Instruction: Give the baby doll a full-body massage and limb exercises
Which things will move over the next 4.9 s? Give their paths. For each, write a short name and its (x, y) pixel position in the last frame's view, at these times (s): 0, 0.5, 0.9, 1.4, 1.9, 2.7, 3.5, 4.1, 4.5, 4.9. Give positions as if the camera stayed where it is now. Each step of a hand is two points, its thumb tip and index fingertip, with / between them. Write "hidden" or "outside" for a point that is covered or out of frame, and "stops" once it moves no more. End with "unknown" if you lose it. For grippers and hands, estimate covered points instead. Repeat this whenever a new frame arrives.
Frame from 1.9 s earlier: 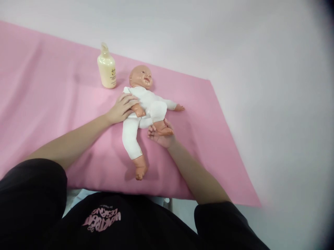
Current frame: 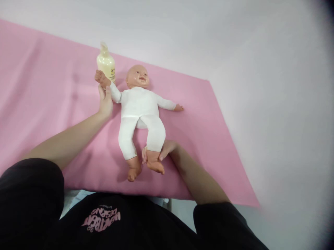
right hand: (163, 163)/(146, 161) (173, 120)/(163, 130) (159, 116)/(153, 126) (158, 119)/(151, 129) (159, 157)/(144, 160) (171, 141)/(156, 150) (158, 117)/(153, 126) (166, 134)/(152, 143) (158, 165)/(143, 161) (156, 160)/(139, 152)

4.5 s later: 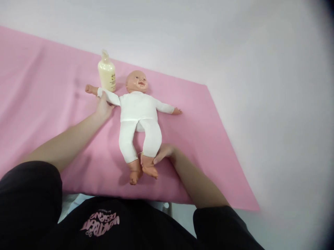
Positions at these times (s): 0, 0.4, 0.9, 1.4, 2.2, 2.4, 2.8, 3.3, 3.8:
left hand: (102, 90)/(103, 88) (109, 92)/(114, 92) (116, 93)/(122, 97) (124, 96)/(130, 101) (126, 100)/(132, 100) (126, 99)/(131, 100) (119, 104)/(127, 106) (122, 134)/(130, 139) (126, 175)/(129, 172)
right hand: (157, 168)/(143, 164) (155, 163)/(138, 155) (150, 141)/(142, 146) (154, 130)/(150, 129) (177, 104)/(169, 104) (178, 104)/(171, 104) (174, 107)/(172, 104) (173, 107)/(172, 105) (174, 107)/(178, 101)

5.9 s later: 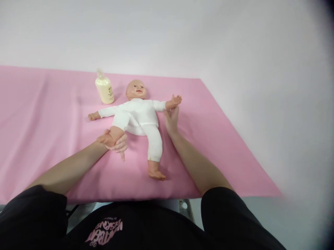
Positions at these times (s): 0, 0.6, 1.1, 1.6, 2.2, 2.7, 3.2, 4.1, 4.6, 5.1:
left hand: (117, 122)/(119, 133) (127, 124)/(131, 135) (112, 168)/(121, 167) (117, 128)/(125, 140) (122, 132)/(130, 144) (115, 169)/(125, 164) (111, 138)/(119, 147) (128, 152)/(136, 151) (140, 142)/(144, 145) (119, 125)/(125, 138)
right hand: (163, 109)/(170, 100) (150, 119)/(148, 112) (174, 107)/(178, 102) (160, 113)/(166, 104) (153, 118)/(155, 110) (175, 108)/(175, 105) (166, 110)/(172, 102) (160, 112)/(166, 105) (174, 108)/(177, 102) (159, 114)/(163, 106)

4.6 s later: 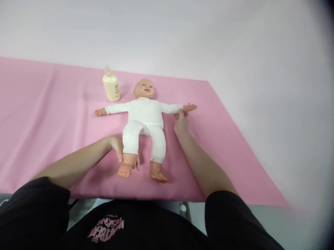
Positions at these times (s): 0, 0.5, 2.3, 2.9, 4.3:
left hand: (144, 141)/(148, 144) (124, 122)/(129, 136) (126, 126)/(128, 138) (129, 120)/(135, 130) (125, 125)/(129, 138)
right hand: (180, 109)/(183, 103) (164, 114)/(169, 106) (176, 108)/(182, 104) (157, 118)/(156, 112) (166, 113)/(171, 105)

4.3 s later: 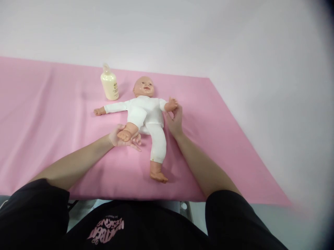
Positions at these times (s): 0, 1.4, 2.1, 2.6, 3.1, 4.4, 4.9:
left hand: (123, 125)/(128, 138) (124, 145)/(134, 143) (129, 118)/(133, 136) (121, 141)/(128, 150) (116, 160)/(124, 155) (118, 152)/(129, 152) (122, 170)/(131, 165)
right hand: (166, 112)/(171, 103) (179, 107)/(183, 104) (158, 117)/(158, 111) (165, 111)/(171, 104) (180, 107)/(183, 104) (175, 107)/(181, 102) (179, 107)/(181, 104)

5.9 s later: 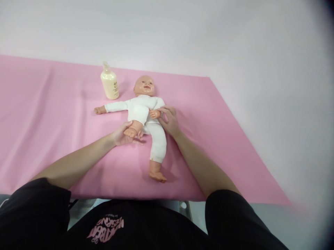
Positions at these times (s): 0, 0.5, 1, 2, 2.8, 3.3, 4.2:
right hand: (158, 116)/(158, 110) (179, 106)/(183, 101) (179, 106)/(183, 103) (159, 115)/(157, 111) (182, 106)/(184, 105) (172, 109)/(178, 102) (170, 109)/(177, 101)

